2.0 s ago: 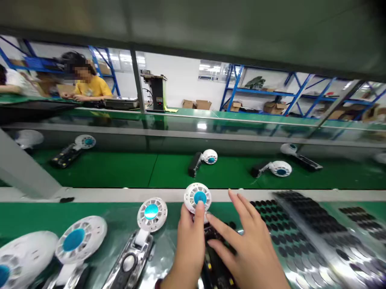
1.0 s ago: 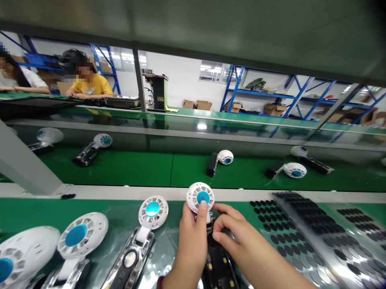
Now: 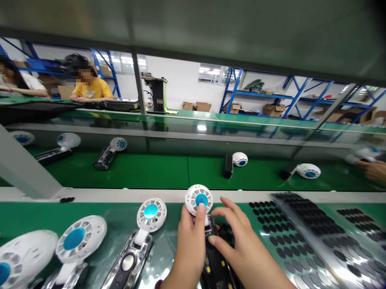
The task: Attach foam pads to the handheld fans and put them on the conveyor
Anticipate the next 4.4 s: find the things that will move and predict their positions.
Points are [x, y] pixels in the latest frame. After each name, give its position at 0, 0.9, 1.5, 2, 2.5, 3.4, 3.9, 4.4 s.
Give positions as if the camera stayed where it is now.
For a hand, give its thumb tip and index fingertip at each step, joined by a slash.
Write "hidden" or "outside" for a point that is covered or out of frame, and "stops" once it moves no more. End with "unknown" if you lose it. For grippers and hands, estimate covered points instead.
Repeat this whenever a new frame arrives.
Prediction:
white handheld fan with black handle: [207, 230] [211, 164] [259, 137] stops
white handheld fan with black handle: [302, 171] [317, 166] [271, 163] [202, 216] [222, 218] [214, 216] [219, 217] [222, 217]
left hand: [201, 202]/[201, 202] [203, 147]/[200, 152] [244, 149]/[243, 160] [176, 192]/[190, 209] [193, 184]/[205, 203] [191, 194]/[209, 210] [195, 194]/[214, 211] [203, 195]/[212, 204]
right hand: [216, 235]/[210, 219] [288, 168]/[290, 166] [248, 212]/[234, 211] [232, 252]/[220, 220] [216, 213]/[219, 217] [228, 222]/[218, 224] [233, 226]/[234, 230] [223, 229]/[223, 235]

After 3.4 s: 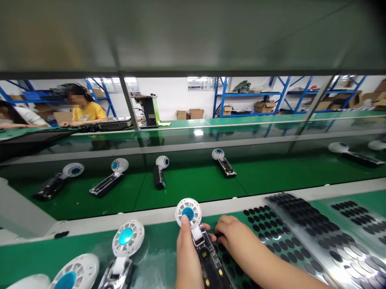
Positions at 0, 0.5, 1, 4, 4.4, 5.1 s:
white handheld fan with black handle: [198, 239] [199, 242] [199, 244] [176, 170] stops
white handheld fan with black handle: [110, 177] [110, 177] [110, 177] [210, 180] [180, 236] [186, 235]
left hand: [184, 213]/[205, 227] [187, 213]/[209, 227] [194, 213]/[207, 220] [189, 210]/[189, 205] [171, 209]/[195, 223] [179, 209]/[198, 225]
right hand: [226, 237]/[216, 240] [230, 241]/[231, 246] [217, 247]/[216, 254] [220, 204]/[212, 187] [217, 228]/[212, 234] [221, 234]/[217, 238]

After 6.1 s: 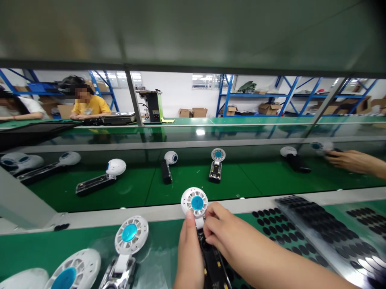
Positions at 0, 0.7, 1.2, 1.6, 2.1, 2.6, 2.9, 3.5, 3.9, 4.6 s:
white handheld fan with black handle: [217, 164] [217, 164] [217, 164] [217, 164] [250, 158] [210, 242] [224, 241] [230, 239] [233, 237] [231, 234]
white handheld fan with black handle: [201, 231] [206, 230] [209, 234] [214, 233] [288, 143] stops
right hand: [213, 237]/[209, 244] [214, 237]/[209, 244] [210, 245]/[203, 210] [209, 242]/[198, 215] [240, 166]/[241, 163] [245, 260]/[232, 240] [257, 236]/[248, 237] [253, 248]/[257, 259] [234, 246]/[233, 253] [235, 250]/[234, 255]

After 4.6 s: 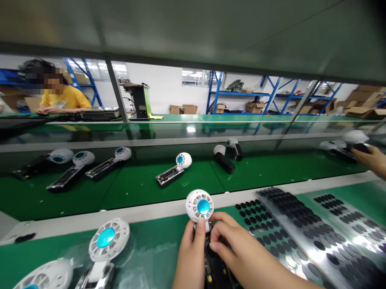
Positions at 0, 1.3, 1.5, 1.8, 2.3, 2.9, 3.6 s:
white handheld fan with black handle: [207, 231] [247, 146] stops
white handheld fan with black handle: [224, 157] [241, 155] [256, 157] [216, 226] [197, 239] [204, 242] [203, 240]
right hand: [217, 243]/[216, 249] [242, 157]/[244, 155] [250, 164]/[251, 160] unknown

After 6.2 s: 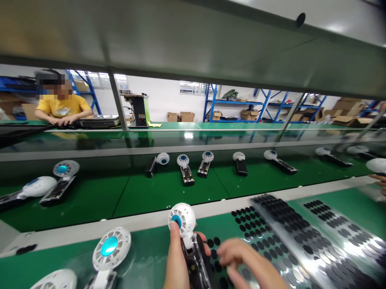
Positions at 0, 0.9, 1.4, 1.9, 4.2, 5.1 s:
white handheld fan with black handle: [191, 242] [202, 242] [200, 239] [200, 240] [237, 161] [237, 161]
white handheld fan with black handle: [185, 169] [185, 169] [185, 169] [185, 169] [198, 239] [208, 242]
left hand: [172, 217]/[195, 225] [195, 220]/[196, 220] [196, 221]/[197, 221] [196, 222]/[198, 222] [175, 219]/[196, 236] [192, 223]/[203, 225]
right hand: [229, 264]/[216, 262] [218, 257]/[216, 263] [211, 252]/[211, 259] [213, 256]/[210, 262] [214, 238]/[204, 240] [213, 253]/[213, 260]

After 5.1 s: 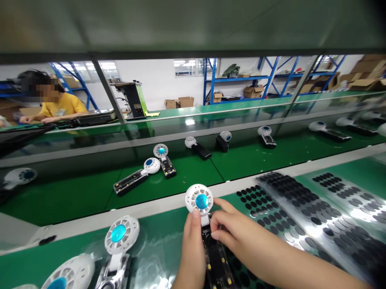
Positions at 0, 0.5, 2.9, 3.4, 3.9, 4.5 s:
white handheld fan with black handle: [207, 229] [206, 227] [232, 144] stops
white handheld fan with black handle: [164, 160] [164, 160] hidden [211, 227] stops
right hand: [218, 232]/[218, 238] [216, 233]/[213, 242] [231, 246]/[218, 225] [247, 219]/[243, 220] [227, 240]/[227, 245] [225, 244]/[225, 247]

